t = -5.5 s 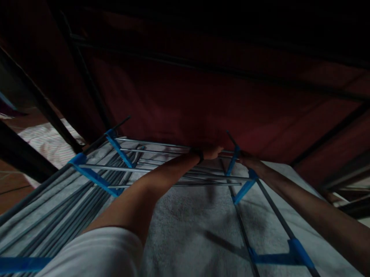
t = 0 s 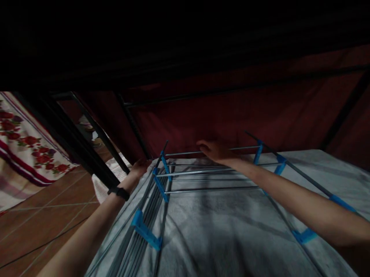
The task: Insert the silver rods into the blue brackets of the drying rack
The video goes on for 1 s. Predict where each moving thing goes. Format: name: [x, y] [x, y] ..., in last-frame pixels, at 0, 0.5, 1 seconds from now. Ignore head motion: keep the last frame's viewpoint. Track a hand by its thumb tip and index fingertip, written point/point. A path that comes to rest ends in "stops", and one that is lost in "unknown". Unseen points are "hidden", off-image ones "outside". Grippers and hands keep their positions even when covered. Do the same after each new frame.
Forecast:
left hand: [152, 164]/[151, 162] [170, 155]/[168, 155] unknown
right hand: [202, 147]/[195, 145] [179, 156]/[177, 154] [179, 159]/[177, 160]

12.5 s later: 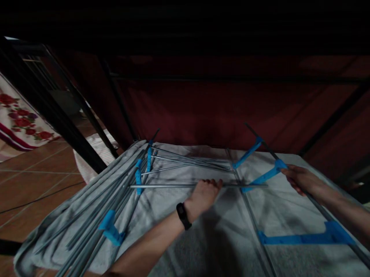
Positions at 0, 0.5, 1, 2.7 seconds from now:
rack side frame with blue brackets: [263, 178] [290, 186] [264, 186] [260, 186]
silver rod: [198, 185] [199, 197] [195, 181] [195, 181]
left hand: [215, 190]/[222, 183] [219, 203]/[222, 193] [194, 163]/[199, 156] [182, 164]/[188, 164]
right hand: [281, 169]/[285, 173] [310, 178]/[309, 178] [276, 175]/[277, 176] [272, 177]/[275, 180]

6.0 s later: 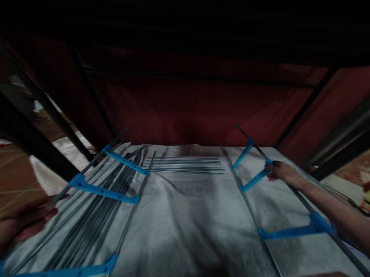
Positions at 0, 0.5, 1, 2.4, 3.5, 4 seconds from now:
rack side frame with blue brackets: [256, 180] [259, 183] [254, 179] [255, 182] [247, 182] [251, 182]
silver rod: hidden hidden hidden [181, 181] [174, 172] [176, 169]
right hand: [266, 167]/[268, 170] [267, 170]/[268, 169] [264, 164]/[261, 163] [264, 161]/[256, 163] [247, 169]/[243, 161] [247, 162]/[246, 150]

